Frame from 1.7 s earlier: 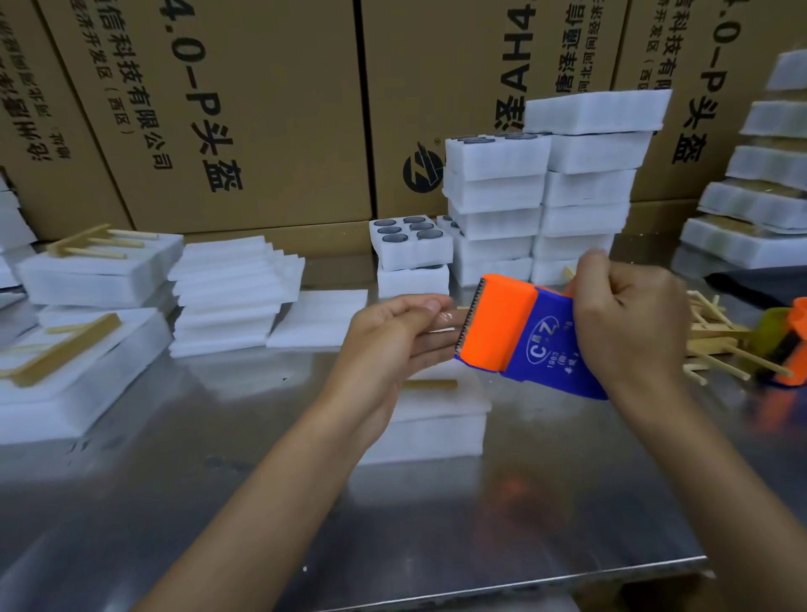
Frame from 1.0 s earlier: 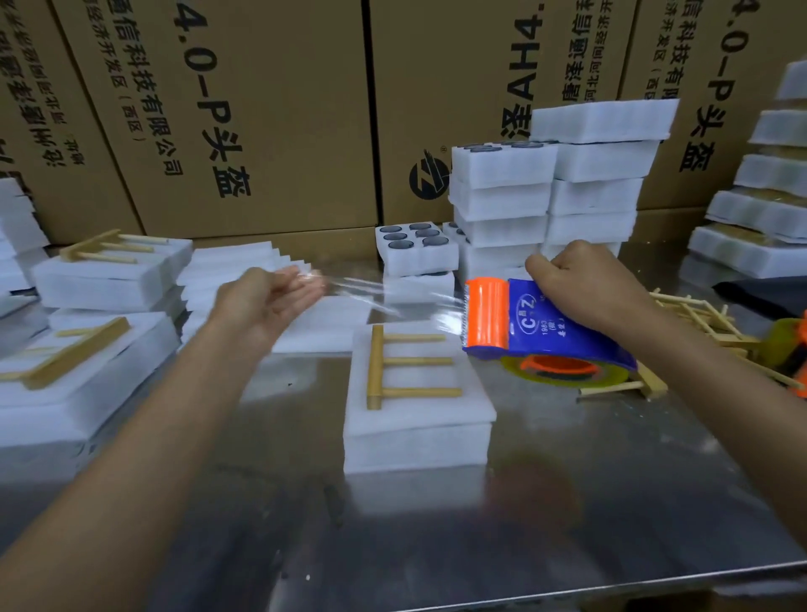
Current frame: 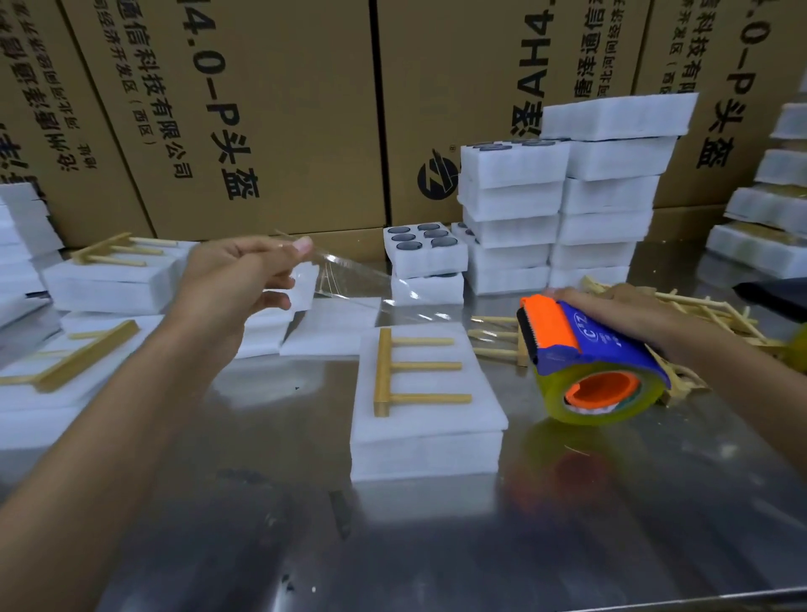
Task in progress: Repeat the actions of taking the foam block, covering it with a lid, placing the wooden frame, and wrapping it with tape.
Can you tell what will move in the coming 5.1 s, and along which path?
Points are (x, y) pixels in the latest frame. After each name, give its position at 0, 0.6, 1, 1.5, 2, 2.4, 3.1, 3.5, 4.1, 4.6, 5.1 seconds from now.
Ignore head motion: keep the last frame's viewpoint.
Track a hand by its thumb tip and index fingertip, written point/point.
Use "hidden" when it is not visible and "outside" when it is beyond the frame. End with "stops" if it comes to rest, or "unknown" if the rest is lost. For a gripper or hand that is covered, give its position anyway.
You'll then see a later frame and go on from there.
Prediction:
orange and blue tape dispenser: (590, 357) (562, 357) (560, 365) (566, 364) (593, 368) (638, 371) (622, 374) (611, 375) (599, 378) (594, 378) (628, 390)
left hand: (307, 240)/(307, 252) (333, 381)/(335, 390) (348, 395)/(348, 364) (469, 323)/(469, 313) (472, 330)/(469, 320) (478, 320)/(472, 325) (535, 355)/(531, 360) (526, 362)/(527, 370) (519, 359)/(520, 370) (525, 337)/(527, 343) (506, 377)/(512, 391)
right hand: (545, 285)/(571, 319) (488, 313)/(533, 324) (494, 313)/(537, 336) (501, 308)/(539, 335) (534, 307)/(563, 332) (571, 309)/(602, 334) (557, 315)/(589, 325) (543, 324)/(584, 333) (542, 326)/(585, 327) (547, 320)/(586, 327) (657, 326)/(678, 389)

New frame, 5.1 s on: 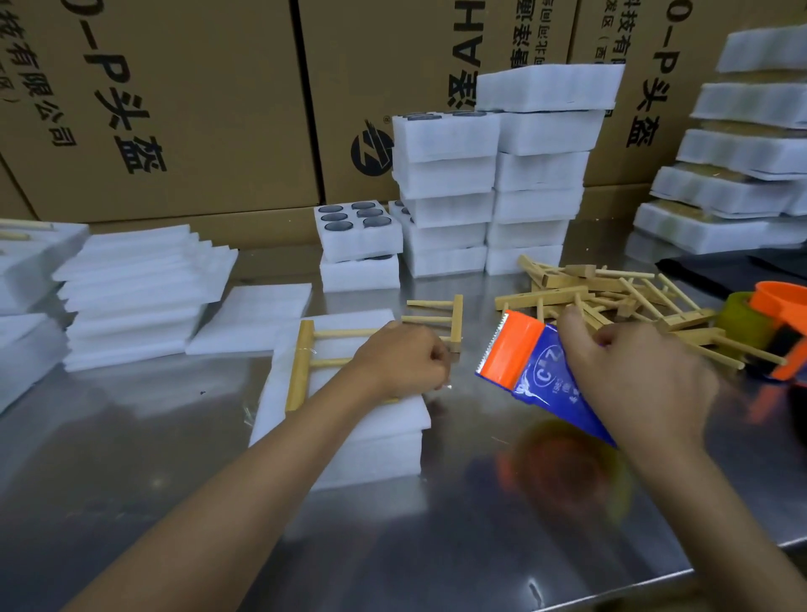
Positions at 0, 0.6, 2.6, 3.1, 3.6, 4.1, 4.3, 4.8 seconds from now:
orange and blue tape dispenser: (552, 376) (514, 400) (542, 410) stops
lidded foam block with wooden frame: (343, 404) (344, 400) outside outside outside stops
left hand: (432, 369)/(440, 382) (440, 351)/(434, 342) unknown
right hand: (578, 310)/(599, 374) (515, 365)/(560, 387) outside outside (290, 327)/(292, 316) (343, 337)/(339, 330) (360, 328)/(350, 329) (377, 312)/(359, 323)

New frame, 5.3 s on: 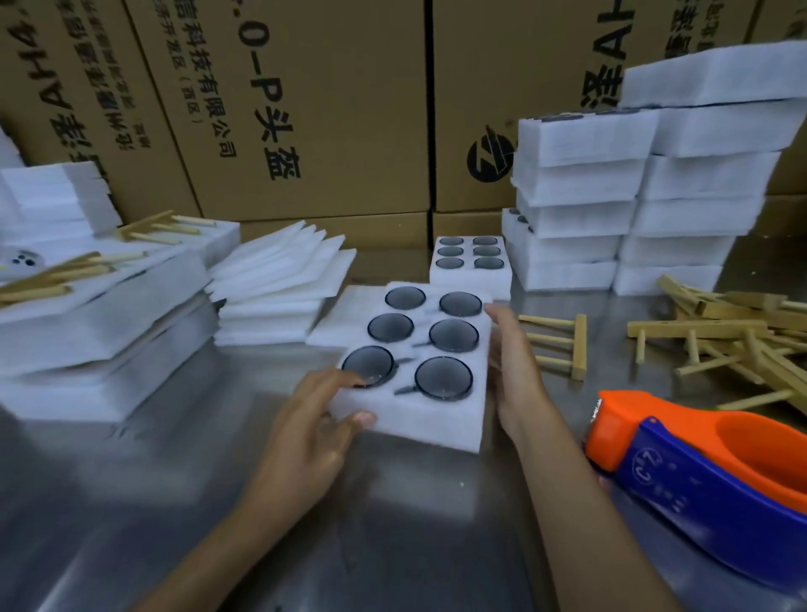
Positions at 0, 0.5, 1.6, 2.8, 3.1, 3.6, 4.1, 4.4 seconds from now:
foam block holding six cups: (422, 360) (433, 390) (443, 442) stops
thin white foam lid: (351, 315) (374, 314) (482, 337) (463, 361) (437, 375) (452, 369) stops
wooden frame with three pegs: (560, 344) (560, 344) (560, 344) (560, 344) (560, 344) (560, 344) (561, 325) (606, 272)
left hand: (370, 412)/(367, 384) (345, 349)/(343, 317) (406, 270)/(415, 284) (403, 361)/(420, 340) (412, 377)/(412, 314) (440, 350)/(412, 312) stops
right hand: (479, 308)/(463, 311) (486, 350)/(488, 342) (523, 311)/(501, 311) (535, 310)/(515, 320) (523, 326)/(503, 337) (538, 330)/(513, 351) (538, 312)/(548, 310) (569, 281)/(568, 270)

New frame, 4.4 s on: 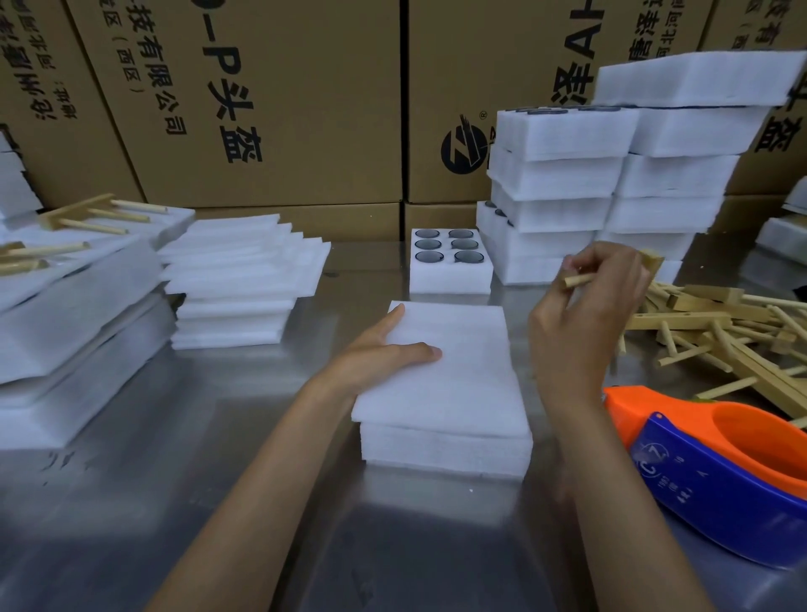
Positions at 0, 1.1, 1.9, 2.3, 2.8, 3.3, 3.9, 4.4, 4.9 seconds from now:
orange and blue tape dispenser: (709, 467) (709, 467) (709, 467) (709, 467) (709, 467) (709, 467) (665, 454) (721, 404) (684, 383)
foam block holding six cups: (446, 448) (446, 448) (446, 448) (445, 445) (432, 457) (447, 489) (499, 572) stops
thin white foam lid: (444, 370) (450, 387) (454, 373) (454, 372) (441, 381) (457, 413) (471, 480) stops
wooden frame with three pegs: (612, 270) (447, 345) (438, 345) (437, 344) (422, 354) (431, 382) (405, 386) stops
left hand: (437, 351)/(402, 308) (440, 326)/(416, 308) (420, 339)/(403, 293) (412, 315)/(430, 332) (410, 336)/(403, 349) (392, 343)/(416, 357) (356, 362)/(372, 365) (576, 330)/(585, 317) (548, 358)/(598, 375)
right hand: (575, 279)/(575, 268) (488, 276)/(481, 313) (501, 304)/(489, 309) (496, 316)/(480, 328) (476, 346)/(451, 343) (478, 357)/(464, 354) (715, 416)/(742, 433) outside/(805, 353) (777, 263)/(744, 303)

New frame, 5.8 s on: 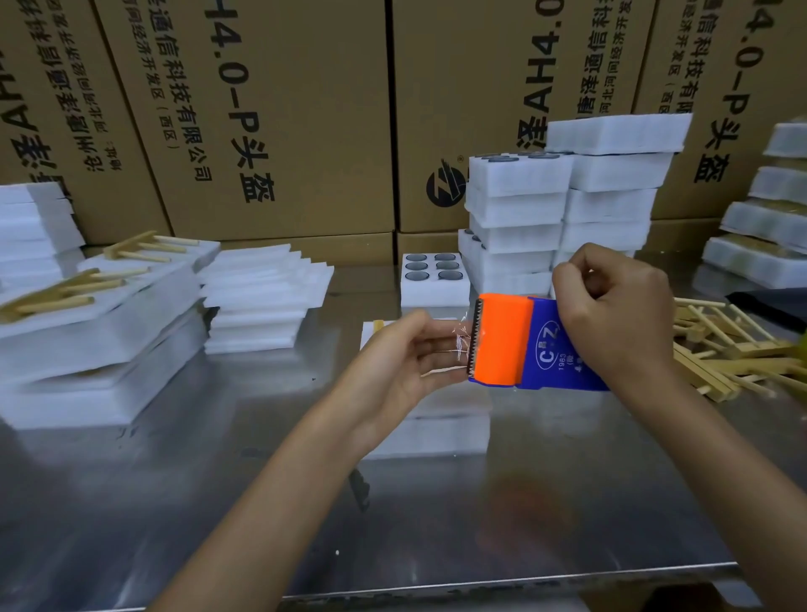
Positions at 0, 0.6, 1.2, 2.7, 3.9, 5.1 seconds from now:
orange and blue tape dispenser: (545, 343) (532, 336) (582, 385) (546, 343) (541, 355) (551, 349)
left hand: (449, 331)/(472, 336) (451, 329)/(466, 333) (512, 353)/(531, 354) (313, 345)/(292, 350) (345, 374)/(328, 365) (463, 299)/(477, 320)
right hand: (565, 264)/(563, 290) (531, 263)/(538, 293) (559, 327)/(558, 356) (504, 287)/(532, 304) (510, 297)/(529, 318) (523, 295)/(533, 318)

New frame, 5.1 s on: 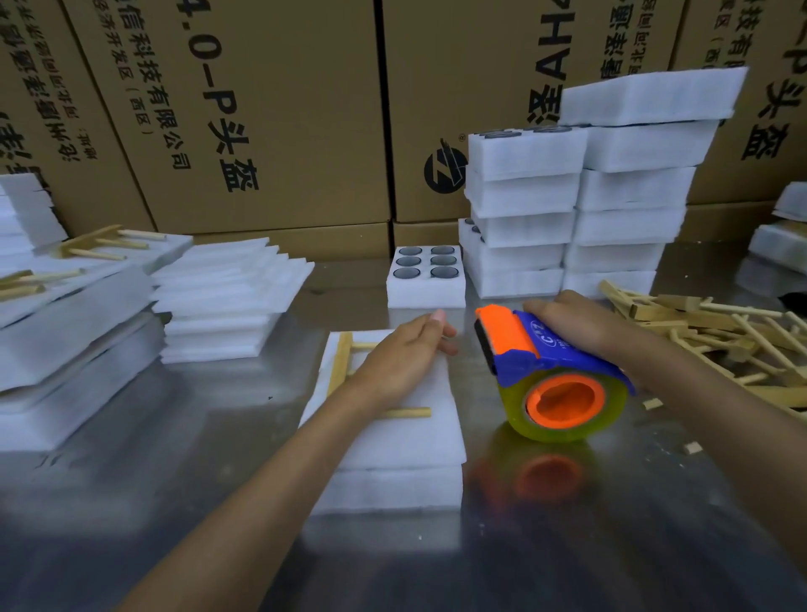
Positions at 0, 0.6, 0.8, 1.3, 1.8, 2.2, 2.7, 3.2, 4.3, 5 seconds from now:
orange and blue tape dispenser: (552, 368) (646, 384) (630, 385) (611, 390) (601, 390) (590, 395) (583, 395) (586, 395) (606, 410) (618, 441)
thin white foam lid: (391, 416) (389, 422) (393, 423) (377, 396) stops
left hand: (438, 309)/(458, 334) (464, 355)/(450, 371) (462, 366)/(450, 378) (520, 366)/(515, 387) (507, 371)/(501, 352) (502, 376)/(500, 351) (493, 389)/(508, 363) (495, 379)/(509, 365) (469, 330)/(497, 314) (474, 329)/(504, 319)
right hand: (518, 302)/(529, 332) (595, 309)/(612, 335) (578, 312)/(607, 332) (559, 317)/(593, 340) (556, 319)/(585, 338) (540, 326)/(570, 341) (535, 337)/(562, 342) (541, 335)/(566, 340) (621, 342)/(645, 402) (501, 343)/(522, 305)

